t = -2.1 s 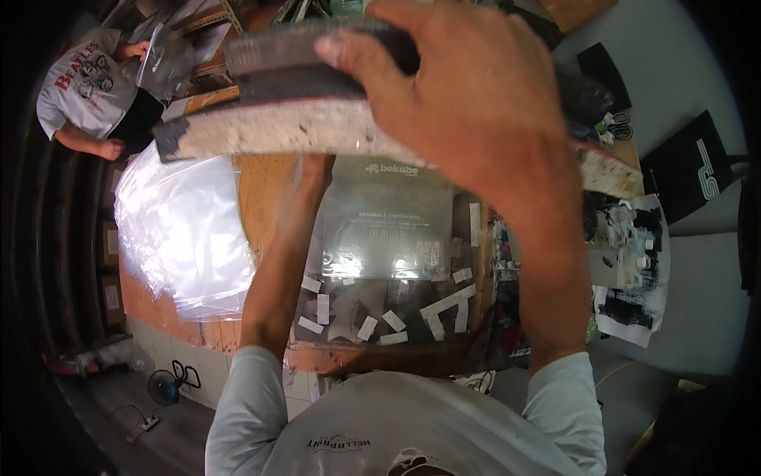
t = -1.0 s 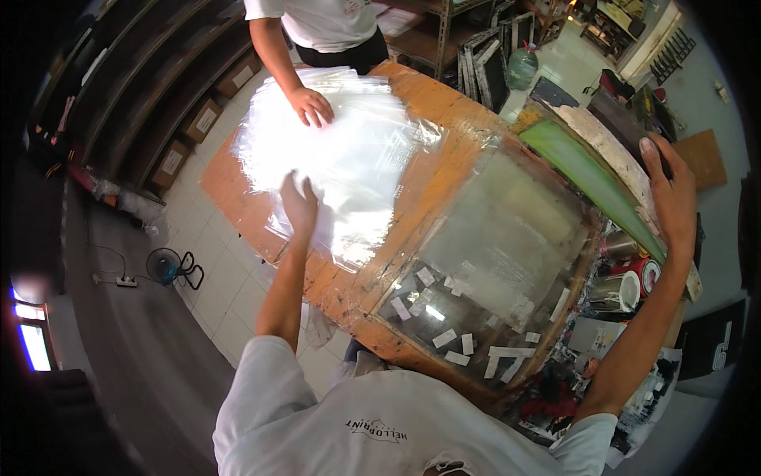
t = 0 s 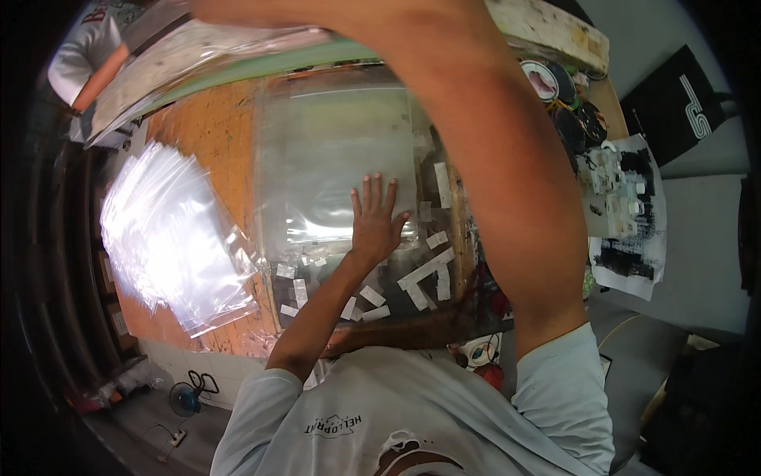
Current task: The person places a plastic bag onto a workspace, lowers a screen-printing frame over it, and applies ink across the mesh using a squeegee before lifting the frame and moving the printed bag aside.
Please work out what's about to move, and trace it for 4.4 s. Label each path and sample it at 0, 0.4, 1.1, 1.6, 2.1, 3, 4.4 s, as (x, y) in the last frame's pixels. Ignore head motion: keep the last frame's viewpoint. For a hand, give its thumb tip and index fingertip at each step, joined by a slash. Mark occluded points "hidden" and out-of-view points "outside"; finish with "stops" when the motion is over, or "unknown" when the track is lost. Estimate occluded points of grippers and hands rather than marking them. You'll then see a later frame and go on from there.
red wooden screen-printing frame: (268, 54) (276, 67) (293, 66) (347, 177) (351, 170) (342, 170) (350, 47)
dark squeegee: (160, 21) (168, 26) (179, 33) (356, 245) (358, 231) (357, 225) hidden
clear plastic bag: (338, 173) (348, 178) (328, 195) hidden hidden hidden (235, 199)
left hand: (404, 214)/(391, 182) (376, 238)/(363, 211) (379, 240)/(364, 212) (306, 286)/(320, 275) (319, 275)/(332, 273) (312, 286)/(319, 285) (188, 185)/(190, 182)
right hand: outside/(288, 12) outside/(269, 1) (213, 2)/(274, 3) (350, 249)/(326, 216) (358, 232)/(330, 210) (360, 233)/(325, 199) outside

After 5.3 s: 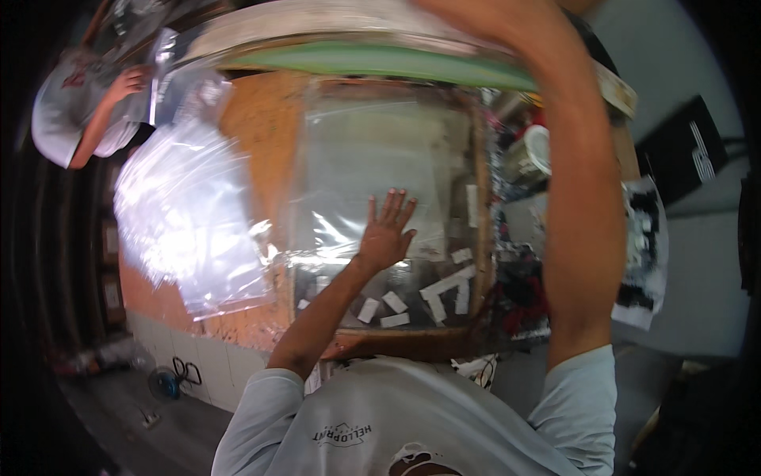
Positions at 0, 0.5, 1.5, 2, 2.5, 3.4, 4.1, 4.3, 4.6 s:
red wooden screen-printing frame: (380, 48) (427, 51) (394, 173) (388, 177) (389, 180) (387, 180) (394, 179) (382, 179) (380, 61)
dark squeegee: hidden hidden (400, 222) (394, 100) (393, 260) (395, 117) (394, 241) (390, 127) (383, 61)
clear plastic bag: (363, 188) (375, 181) hidden hidden hidden hidden hidden (388, 236) (388, 185)
left hand: (413, 233)/(414, 200) (406, 248)/(395, 221) (341, 289)/(354, 287) (351, 291)/(358, 289) (352, 285)/(360, 279) (347, 288)/(354, 287) (328, 277)/(335, 259) (298, 212)/(309, 171) (340, 109)/(332, 103)
right hand: outside outside (401, 230)/(386, 203) (398, 107)/(377, 84) (396, 266)/(373, 236) (387, 124)/(375, 93) (369, 260)/(373, 210) (351, 136)/(397, 90) outside/(425, 2)

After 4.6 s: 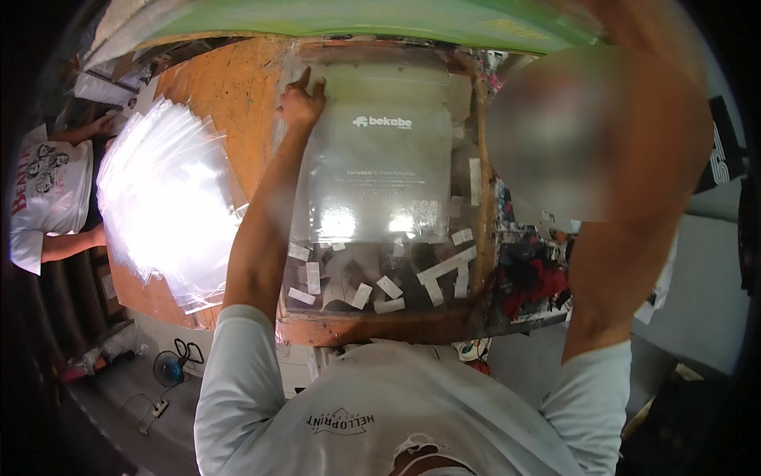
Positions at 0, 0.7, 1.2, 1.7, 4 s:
red wooden screen-printing frame: (357, 18) outside outside (366, 3) (380, 152)
dark squeegee: (359, 17) outside outside hidden (386, 147)
clear plastic bag: (380, 157) (326, 155) (148, 175) stops
clear plastic bag: hidden hidden (139, 307) (351, 173) hidden
left hand: (323, 74)/(315, 68) (219, 142)/(220, 143) (234, 238)/(217, 226) (382, 218)/(387, 181) (343, 266)/(346, 259)
right hand: outside outside outside outside (383, 152)/(365, 120)

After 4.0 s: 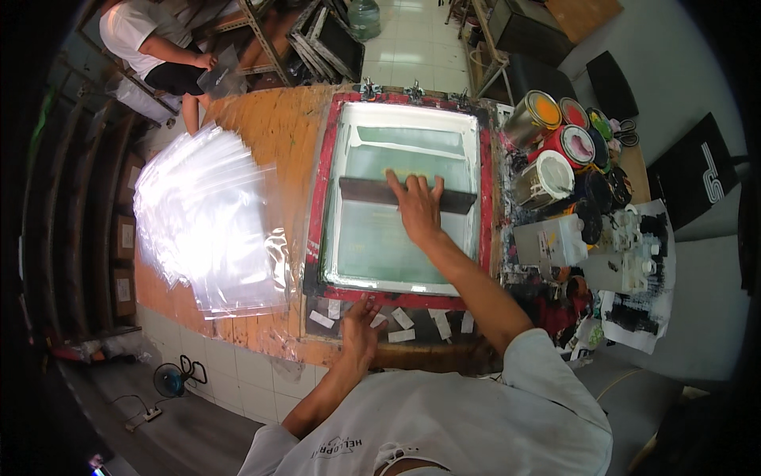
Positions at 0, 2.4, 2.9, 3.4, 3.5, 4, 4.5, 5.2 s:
red wooden screen-printing frame: (402, 200) (443, 66) (419, 59) (403, 85) (425, 84) (428, 102) (397, 117) (400, 197)
dark squeegee: (408, 195) hidden outside hidden hidden hidden (389, 65) (420, 139)
clear plastic bag: hidden (339, 190) (206, 72) stops
clear plastic bag: hidden hidden (233, 257) (387, 201) (392, 199) (392, 201) (386, 207) hidden
left hand: (362, 296)/(365, 293) (220, 192)/(219, 192) (272, 271)/(254, 252) (414, 245)/(419, 213) (419, 250)/(426, 219) (414, 272)/(405, 243) (417, 273)/(411, 244) (358, 302)/(366, 301)
right hand: (405, 200)/(391, 171) outside outside outside/(450, 41) outside/(446, 47) (378, 4)/(439, 56) (380, 40)/(417, 47) (423, 144)/(405, 122)

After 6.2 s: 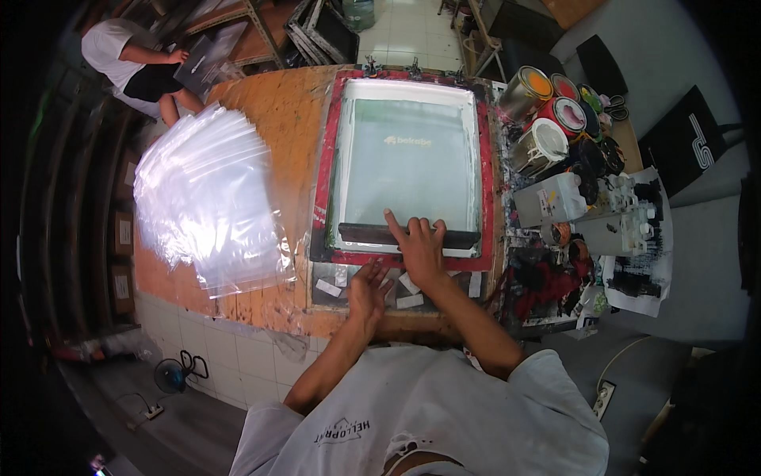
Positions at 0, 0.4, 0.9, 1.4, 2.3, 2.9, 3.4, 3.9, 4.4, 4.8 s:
red wooden screen-printing frame: (404, 169) (405, 170) (405, 167) (413, 129) (394, 28) (402, 45) (396, 37) (424, 37) (420, 56) (421, 135)
dark squeegee: (409, 236) (411, 159) (410, 150) (420, 180) (409, 49) outside (380, 1) outside outside (423, 170)
clear plastic bag: hidden hidden hidden hidden (398, 155) (215, 40) stops
clear plastic bag: hidden hidden hidden hidden hidden (238, 231) (383, 172) (395, 170) hidden hidden
left hand: (367, 264)/(373, 257) (368, 269)/(373, 263) (368, 271)/(372, 271) (357, 238)/(351, 216) (351, 107)/(349, 107) (218, 235)/(195, 238) (425, 208)/(418, 178) (419, 226)/(411, 199) unknown
right hand: (408, 238)/(389, 209) (406, 163)/(394, 136) (407, 157)/(393, 127) (382, 204)/(395, 135) outside outside outside/(438, 11) outside/(429, 12) outside/(416, 18) (388, 173)/(398, 132)

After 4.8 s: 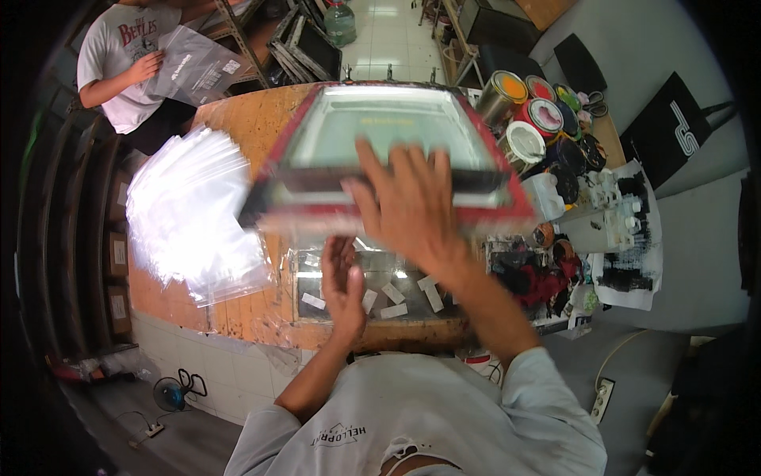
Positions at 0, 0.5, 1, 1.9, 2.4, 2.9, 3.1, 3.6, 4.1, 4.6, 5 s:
red wooden screen-printing frame: (386, 149) (384, 181) (384, 181) (364, 151) (365, 111) (365, 75) (366, 62) (367, 64) (379, 51) (372, 59) (377, 108)
dark squeegee: (390, 182) (390, 247) (386, 155) (377, 178) (369, 86) (362, 10) outside (387, 7) (390, 29) (393, 55) (396, 78)
clear plastic bag: hidden hidden hidden hidden (380, 191) (342, 179) (251, 207) (182, 210) stops
clear plastic bag: hidden hidden hidden hidden hidden hidden hidden (272, 220) (373, 180) (371, 182) (366, 208)
left hand: (357, 268)/(345, 242) (344, 271)/(353, 276) (347, 276)/(351, 278) (319, 239)/(321, 214) (339, 129)/(335, 119) (261, 158)/(259, 159) (183, 220)/(182, 222) (332, 226)/(319, 205) (420, 226)/(417, 195) (402, 252)/(394, 226) (399, 249)/(387, 221)
right hand: (356, 187)/(364, 147) (388, 251)/(369, 224) (384, 154)/(367, 135) (358, 197)/(364, 138) unknown

